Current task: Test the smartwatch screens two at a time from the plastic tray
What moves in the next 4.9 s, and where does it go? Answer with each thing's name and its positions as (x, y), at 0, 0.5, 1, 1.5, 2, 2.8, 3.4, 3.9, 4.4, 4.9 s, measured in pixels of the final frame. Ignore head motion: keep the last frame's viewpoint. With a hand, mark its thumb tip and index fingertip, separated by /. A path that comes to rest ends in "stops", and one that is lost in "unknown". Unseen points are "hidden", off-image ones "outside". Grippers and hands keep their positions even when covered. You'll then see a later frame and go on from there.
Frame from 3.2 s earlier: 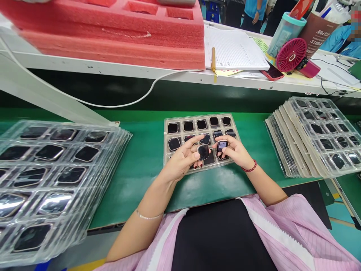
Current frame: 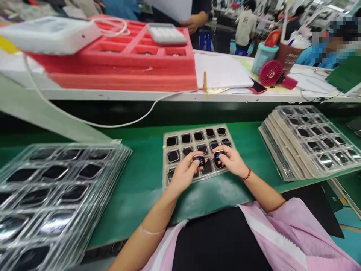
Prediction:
pink-cased smartwatch: (219, 157) (214, 158) (214, 160) (216, 162) (216, 157) (215, 162) (212, 162) (212, 163) (213, 160) (213, 160)
right hand: (216, 158)/(210, 153) (215, 165)/(206, 152) (213, 165)/(206, 154) (214, 158)/(209, 156) (213, 161)/(209, 152) (211, 161)/(207, 160) (207, 161)/(203, 160) (211, 163)/(204, 158) (213, 167)/(204, 155) (214, 167)/(205, 155)

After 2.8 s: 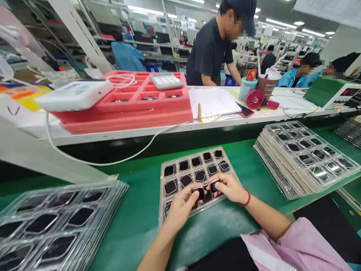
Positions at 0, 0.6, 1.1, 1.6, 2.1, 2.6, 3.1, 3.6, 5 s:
pink-cased smartwatch: (215, 186) (212, 186) (212, 187) (213, 184) (213, 184) (214, 185) (213, 184) (213, 184) (208, 182)
right hand: (211, 186)/(207, 185) (207, 186)/(203, 185) (211, 188)/(204, 183) (214, 191)/(204, 179) (214, 191)/(205, 179) (215, 190)/(205, 180) (214, 189)/(205, 180) (217, 192)/(205, 178) (206, 194)/(203, 178)

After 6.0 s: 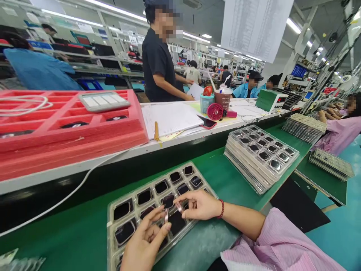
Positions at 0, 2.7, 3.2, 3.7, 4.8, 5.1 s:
pink-cased smartwatch: (179, 207) (178, 221) stops
left hand: (170, 217)/(164, 205) (177, 206)/(172, 201) (167, 203)/(169, 192) (172, 205)/(174, 195) (178, 211)/(178, 197) (180, 209)/(179, 200)
right hand: (179, 216)/(172, 201) (184, 197)/(183, 194) (190, 197)/(180, 186) (192, 199)/(181, 192) (193, 197)/(187, 192) (192, 199)/(187, 194)

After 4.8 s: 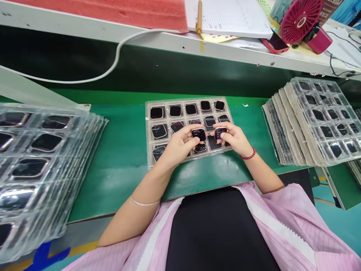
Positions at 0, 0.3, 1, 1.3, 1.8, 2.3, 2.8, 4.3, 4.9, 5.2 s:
right hand: (218, 135)/(213, 127) (217, 136)/(212, 129) (212, 137)/(209, 132) (213, 138)/(208, 132) (213, 136)/(211, 127) (215, 139)/(212, 130) (218, 143)/(210, 127) (217, 136)/(212, 132) (214, 136)/(209, 132) (214, 136)/(208, 132)

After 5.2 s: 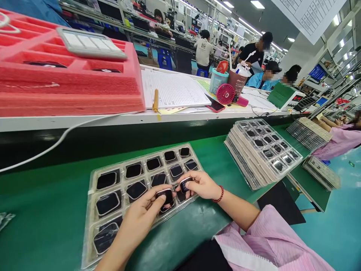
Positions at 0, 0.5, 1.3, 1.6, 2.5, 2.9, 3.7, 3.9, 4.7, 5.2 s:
pink-cased smartwatch: (165, 197) (166, 189) (164, 194) stops
left hand: (170, 193)/(172, 186) (175, 195)/(172, 181) (173, 196)/(173, 181) (174, 197)/(172, 180) (172, 197)/(170, 177) (170, 197)/(170, 184) (171, 201)/(171, 180) stops
right hand: (182, 186)/(176, 183) (186, 189)/(178, 175) (185, 191)/(177, 180) (185, 193)/(176, 178) (185, 190)/(175, 181) (185, 192)/(175, 181) (187, 189)/(176, 179) (187, 192)/(176, 179) stops

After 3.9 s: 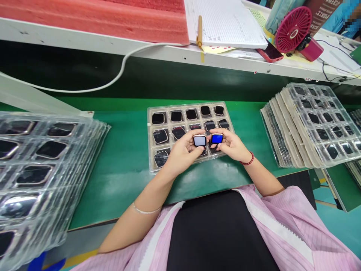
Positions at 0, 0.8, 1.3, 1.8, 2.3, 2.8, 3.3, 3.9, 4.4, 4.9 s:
pink-cased smartwatch: (217, 139) (217, 138) (217, 139) (218, 140) (218, 139) (223, 140) (224, 136) (221, 137) stops
left hand: (205, 148)/(205, 133) (206, 148)/(204, 131) (207, 149)/(205, 132) (207, 146)/(205, 135) (208, 147)/(205, 137) (204, 139)/(204, 142) (206, 144)/(204, 131) (206, 144)/(206, 133) (208, 147)/(207, 134) (205, 148)/(205, 129)
right hand: (218, 147)/(209, 133) (217, 146)/(210, 131) (217, 146)/(210, 133) (216, 145)/(209, 134) (217, 147)/(210, 134) (219, 136)/(215, 135) (217, 140)/(217, 133) (216, 141)/(214, 133) (216, 145)/(213, 134) (217, 143)/(213, 129)

